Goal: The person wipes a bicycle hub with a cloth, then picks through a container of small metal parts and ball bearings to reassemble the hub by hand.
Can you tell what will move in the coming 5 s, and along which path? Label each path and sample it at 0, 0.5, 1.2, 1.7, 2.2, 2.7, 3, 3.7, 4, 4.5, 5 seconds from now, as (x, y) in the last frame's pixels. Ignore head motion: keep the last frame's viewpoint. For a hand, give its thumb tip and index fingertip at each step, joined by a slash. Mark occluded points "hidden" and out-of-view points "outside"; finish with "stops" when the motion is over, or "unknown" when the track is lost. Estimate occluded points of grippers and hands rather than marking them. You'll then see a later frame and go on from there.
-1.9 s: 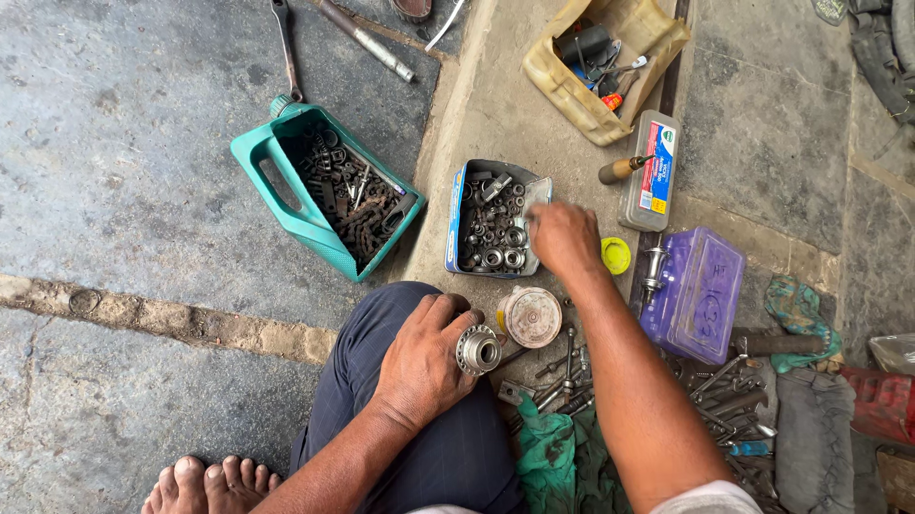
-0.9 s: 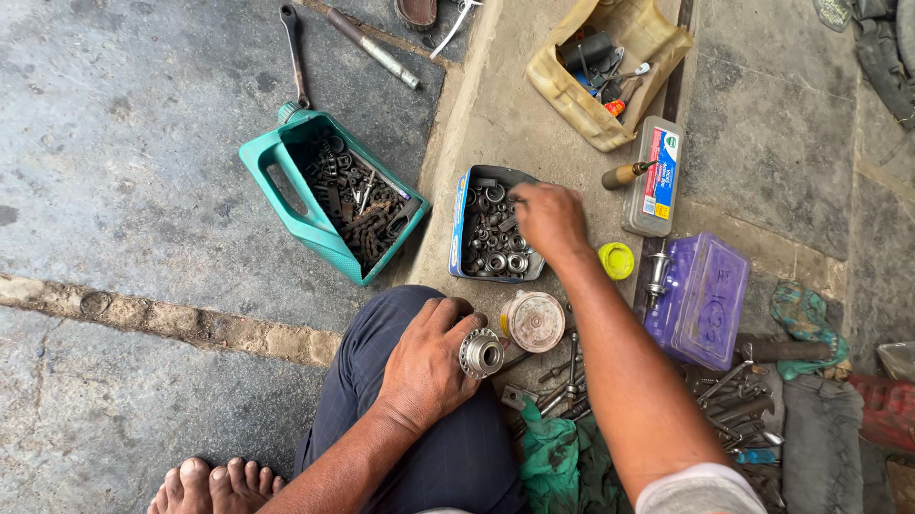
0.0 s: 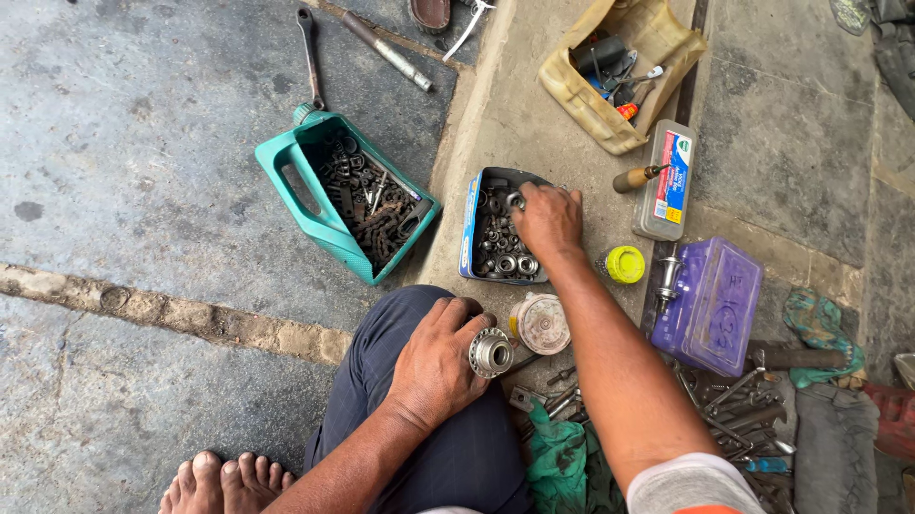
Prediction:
steel hub cone nut: hidden hidden hidden hidden hidden (524, 211) (529, 224) (549, 212) stops
left hand: (485, 366)/(492, 321) (487, 365)/(492, 320) (492, 363)/(496, 321) (496, 364)/(503, 321) (498, 363)/(507, 319) (505, 360)/(508, 320) (507, 358)/(510, 319) (501, 359)/(506, 317) stops
right hand: (515, 207)/(525, 199) (540, 195)/(540, 187) (541, 215)/(540, 208) (515, 211)/(511, 196) (492, 210)/(500, 192) (522, 216)/(534, 208) (534, 226)/(529, 212) (556, 219)/(548, 200) (567, 217)/(552, 200) stops

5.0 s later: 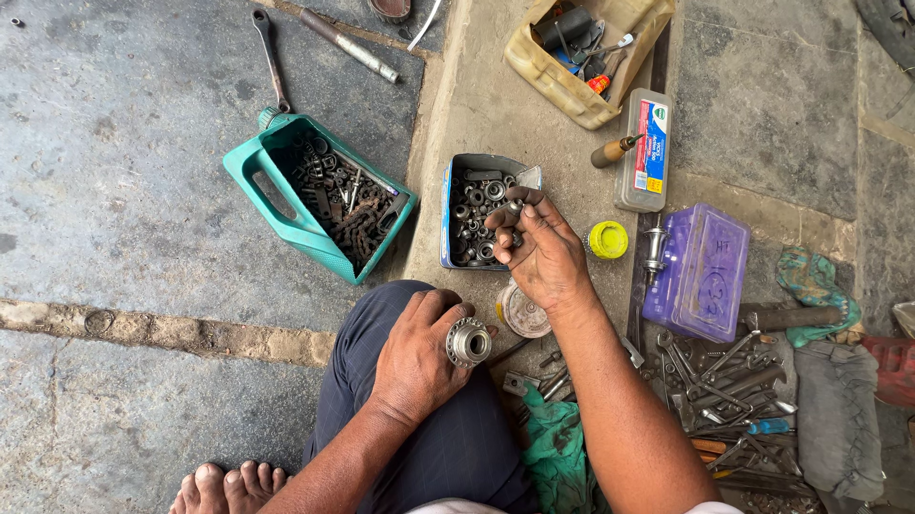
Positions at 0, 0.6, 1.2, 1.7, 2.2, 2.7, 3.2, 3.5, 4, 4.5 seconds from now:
silver bicycle hub: (467, 343) (468, 342) (463, 343) (432, 336) (444, 355) (348, 404) (329, 444) (358, 447) (356, 456) (358, 457)
steel hub cone nut: (515, 206) (517, 207) (555, 240) hidden hidden hidden hidden hidden hidden hidden
left hand: (468, 354)/(470, 312) (471, 350)/(469, 313) (464, 357)/(468, 318) (440, 352)/(442, 312) (474, 356)/(464, 340) (394, 426)/(384, 405) (372, 462)/(354, 432) (346, 471)/(370, 417) (338, 486)/(364, 432) (341, 487)/(370, 426)
right hand: (529, 207)/(512, 195) (533, 211)/(515, 196) (570, 246)/(550, 229) (667, 392)/(667, 365) (786, 491)/(780, 482) (625, 337)/(623, 322) (473, 212)/(470, 190) (473, 215)/(477, 197) (483, 217)/(485, 197) (480, 206)/(490, 197)

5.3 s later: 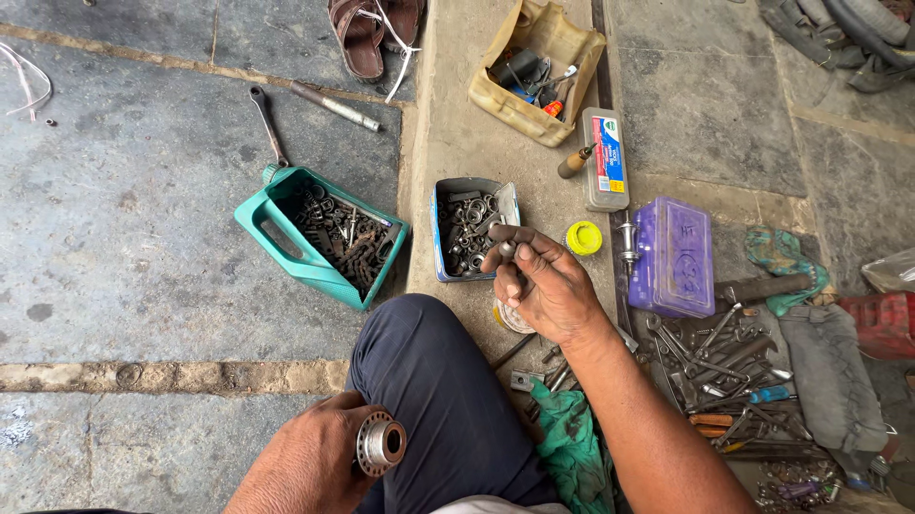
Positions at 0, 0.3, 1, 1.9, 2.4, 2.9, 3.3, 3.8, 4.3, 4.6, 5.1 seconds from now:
silver bicycle hub: (379, 444) (378, 446) (375, 454) (346, 452) (332, 451) (346, 448) (351, 449) (358, 447) (361, 456) stops
left hand: (368, 472)/(391, 428) (359, 469)/(387, 427) (355, 467)/(366, 435) (339, 434)/(353, 425) (322, 439)/(341, 425) (334, 452)/(341, 433) (346, 446)/(346, 429) (345, 458)/(349, 430) stops
right hand: (523, 248)/(497, 235) (501, 253)/(487, 239) (455, 252)/(456, 222) (470, 228)/(456, 215) (469, 243)/(449, 245) (484, 256)/(457, 257) (465, 247)/(453, 241) (456, 252)/(446, 241) (487, 249)/(478, 230) (495, 249)/(486, 230) (487, 254)/(482, 236)

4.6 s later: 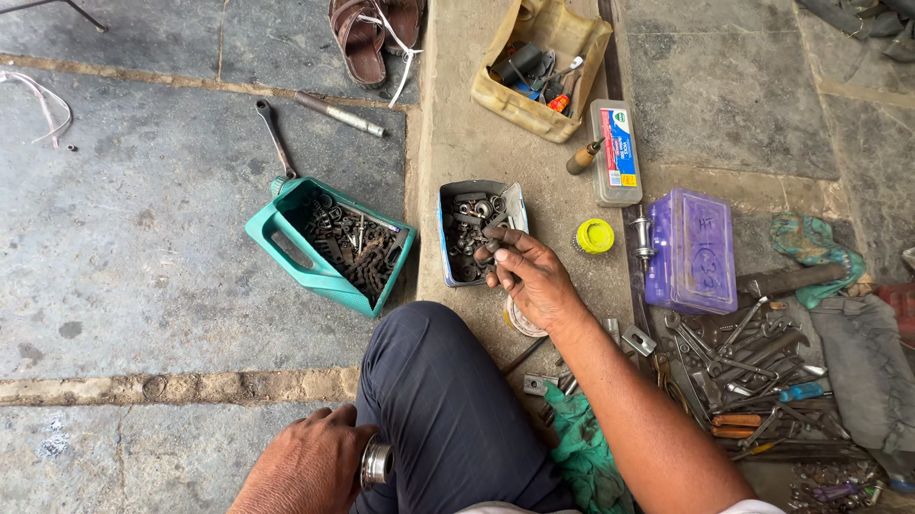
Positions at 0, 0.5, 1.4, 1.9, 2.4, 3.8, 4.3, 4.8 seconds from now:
left hand: (362, 472)/(366, 442) (362, 470)/(363, 443) (356, 464)/(366, 443) (350, 465)/(363, 443) (354, 461)/(361, 444) stops
right hand: (499, 254)/(490, 235) (494, 257)/(488, 239) (484, 243)/(477, 228) (494, 235)/(485, 232) (502, 250)/(485, 241) (499, 244)/(475, 245) (514, 253)/(496, 258) (520, 240)/(498, 228)

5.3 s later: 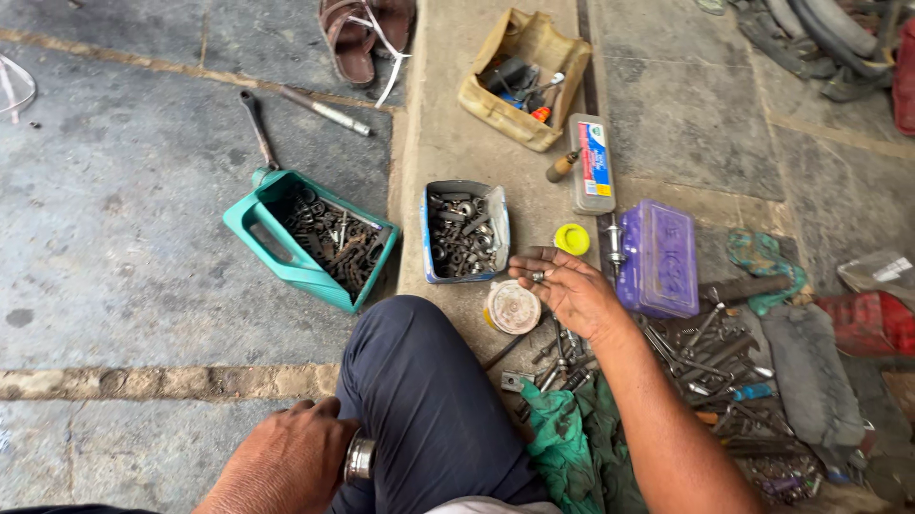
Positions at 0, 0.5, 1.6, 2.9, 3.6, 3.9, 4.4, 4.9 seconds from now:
silver bicycle hub: (359, 457) (356, 449) (346, 452) (350, 444) (321, 373) (330, 370) (327, 355) (340, 357)
round whitish grease tub lid: (515, 307) (515, 307) (515, 307) (503, 287) (498, 258) (498, 258) (482, 276) (494, 282)
small round tub of yellow grease: (510, 311) (510, 311) (510, 311) (497, 294) (495, 265) (495, 265) (477, 286) (492, 286)
small steel axle nut: (538, 276) (546, 286) (559, 292) stops
left hand: (335, 452)/(341, 437) (344, 449)/(341, 437) (338, 456)/(327, 454) (336, 439)/(342, 429) (344, 378)/(339, 381) (355, 389)/(334, 405) (351, 378)/(326, 377) (359, 380)/(336, 353)
right hand: (548, 274)/(529, 254) (558, 286)/(543, 254) (555, 290)/(559, 275) (495, 312)/(485, 268) (558, 424)/(568, 396) (519, 371)/(529, 363) (467, 281)/(494, 248) (494, 276)/(506, 255)

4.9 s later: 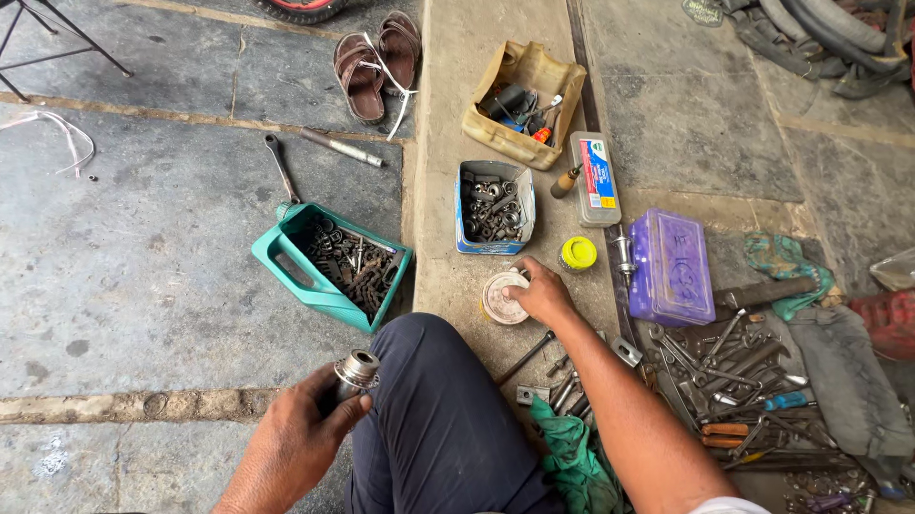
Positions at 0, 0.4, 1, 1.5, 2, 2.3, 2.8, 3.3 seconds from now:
round whitish grease tub lid: (506, 297) (506, 298) (496, 297) (487, 295) (486, 304) (490, 309) (487, 309) (502, 292)
small round tub of yellow grease: (505, 301) (503, 302) (492, 301) (481, 300) (484, 312) stops
left hand: (371, 397)/(350, 372) (374, 400)/(355, 385) (380, 403)/(362, 375) (386, 411)/(369, 383) stops
right hand: (506, 291)/(517, 270) (507, 293)/(521, 270) (493, 329)/(487, 273) (479, 328)/(486, 267) (480, 290)/(491, 275) (493, 289)/(504, 282) (498, 287)/(512, 282) (510, 272)/(515, 264)

